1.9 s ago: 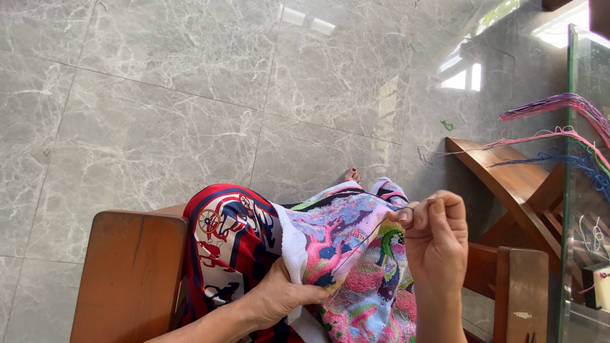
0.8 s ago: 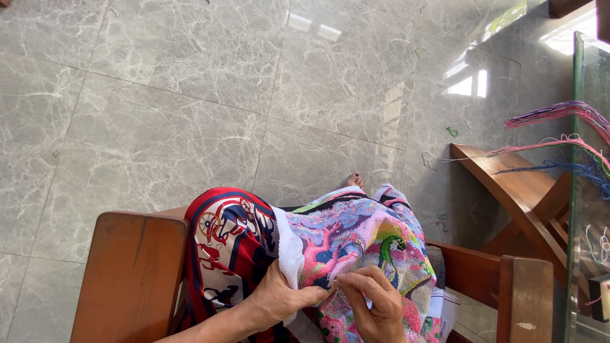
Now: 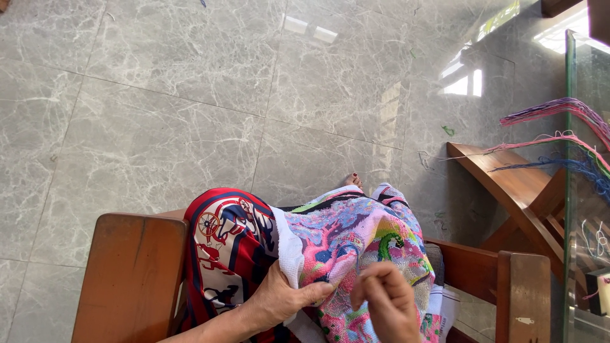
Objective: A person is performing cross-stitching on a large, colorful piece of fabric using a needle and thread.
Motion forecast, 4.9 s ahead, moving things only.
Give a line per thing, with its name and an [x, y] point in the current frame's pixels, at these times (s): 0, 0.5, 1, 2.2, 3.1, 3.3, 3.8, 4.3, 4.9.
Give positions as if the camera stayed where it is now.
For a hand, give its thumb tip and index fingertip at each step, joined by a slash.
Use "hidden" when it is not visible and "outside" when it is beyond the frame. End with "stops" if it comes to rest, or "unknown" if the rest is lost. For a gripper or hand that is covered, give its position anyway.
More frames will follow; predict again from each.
needle with dark thread: [358, 278] [413, 233] [433, 237] [332, 282] [331, 281] [330, 281] [332, 285] [331, 287] [352, 295]
left hand: [333, 285]/[331, 256] [332, 288]/[328, 260] [331, 288]/[330, 264] [326, 284]/[325, 267] [325, 279]/[324, 273] [325, 280]/[327, 275] [328, 281]/[322, 274] [336, 294]/[330, 282] [328, 287]/[333, 262]
right hand: [368, 279]/[362, 278] [447, 225]/[442, 223] [461, 222]/[461, 222] [337, 286]/[336, 276] [337, 285]/[335, 278] [337, 285]/[332, 279] [333, 287]/[337, 286] [338, 290]/[337, 281] unknown

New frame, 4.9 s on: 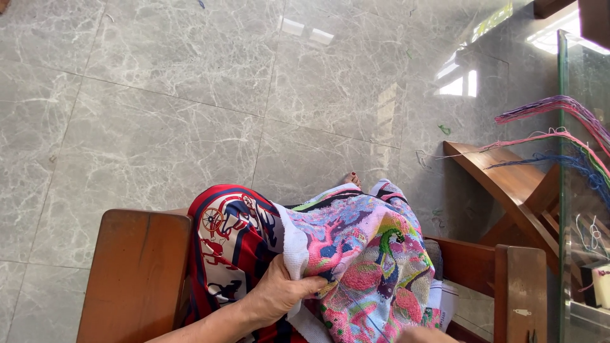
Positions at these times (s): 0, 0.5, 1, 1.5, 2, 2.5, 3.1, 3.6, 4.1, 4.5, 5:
colorful cross-stitch fabric: [360, 257] [361, 258] [361, 257] [361, 256] [361, 256] [362, 256] [361, 255] [362, 256] [359, 245] [358, 245] [359, 257]
needle with dark thread: [353, 289] [370, 296] [340, 278] [339, 278] [339, 278] [339, 283] [337, 283] [337, 284] [336, 263] [336, 264] [333, 246]
left hand: [329, 281]/[334, 257] [331, 288]/[332, 261] [330, 287]/[333, 267] [329, 289]/[329, 276] [329, 289]/[325, 281] [331, 281]/[334, 262] [332, 279]/[335, 267] [333, 279]/[334, 268] [329, 271]/[323, 247] [330, 276]/[321, 254] [326, 283]/[320, 257]

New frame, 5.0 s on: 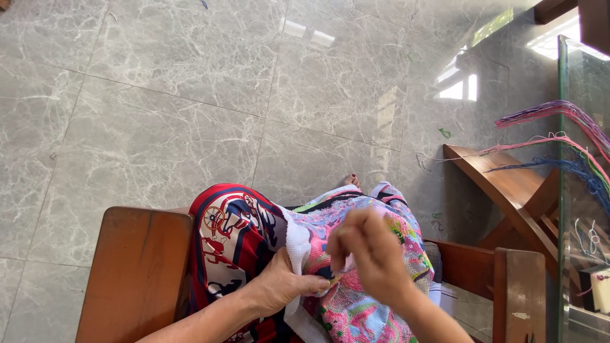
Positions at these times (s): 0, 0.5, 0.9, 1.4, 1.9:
needle with dark thread: [335, 246] [365, 242] [331, 270] stops
left hand: [328, 283]/[322, 257] [327, 271]/[323, 240] [332, 271]/[328, 258] [333, 273]/[330, 260] [332, 276]/[329, 270]
right hand: [347, 229]/[344, 238] [376, 249]/[369, 249] [338, 277]/[338, 266] [339, 276]/[336, 267] [341, 276]/[334, 274]

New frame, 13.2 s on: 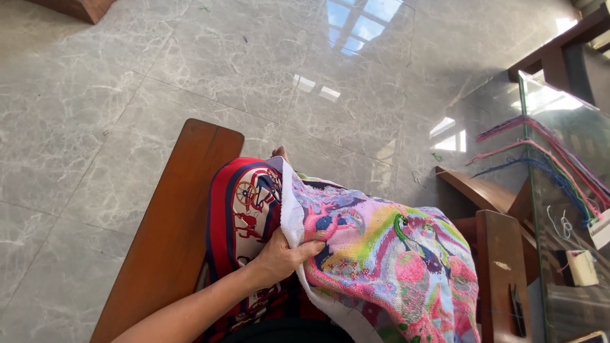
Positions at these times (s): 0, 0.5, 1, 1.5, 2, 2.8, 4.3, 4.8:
colorful cross-stitch fabric: [376, 255] [381, 252] [375, 246] [368, 237] [373, 249] [368, 249] [375, 241] [377, 241]
needle with dark thread: hidden hidden hidden [357, 236] [326, 255] [385, 222] [331, 253] [331, 253]
left hand: [323, 244]/[327, 225] [326, 240]/[327, 226] [325, 242]/[327, 230] [323, 253]/[297, 260] [328, 262]/[314, 267] [326, 257]/[327, 247] [329, 254]/[328, 242] [327, 257]/[324, 259]

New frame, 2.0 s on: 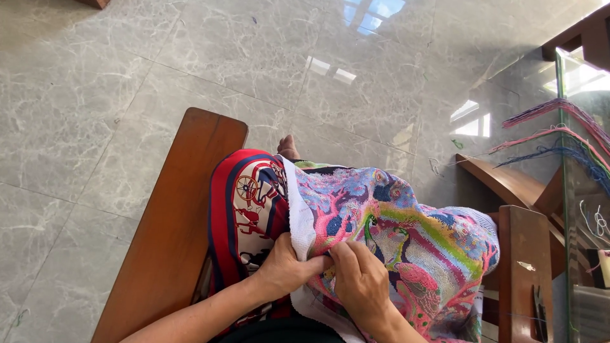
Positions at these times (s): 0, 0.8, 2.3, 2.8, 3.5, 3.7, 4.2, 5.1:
needle with dark thread: [330, 251] [394, 218] [336, 249] stops
left hand: [333, 257]/[318, 262] [330, 253]/[332, 241] [333, 250]/[333, 236] [332, 253]/[328, 254] [332, 249]/[337, 234] [331, 249]/[336, 231] [329, 247]/[333, 226] [330, 252]/[334, 234]
right hand: [338, 250]/[335, 247] [428, 211]/[422, 207] [342, 254]/[338, 246] [345, 253]/[339, 247] [340, 256]/[338, 248] [341, 257]/[339, 249] [341, 253]/[336, 248] [337, 253]/[337, 249]

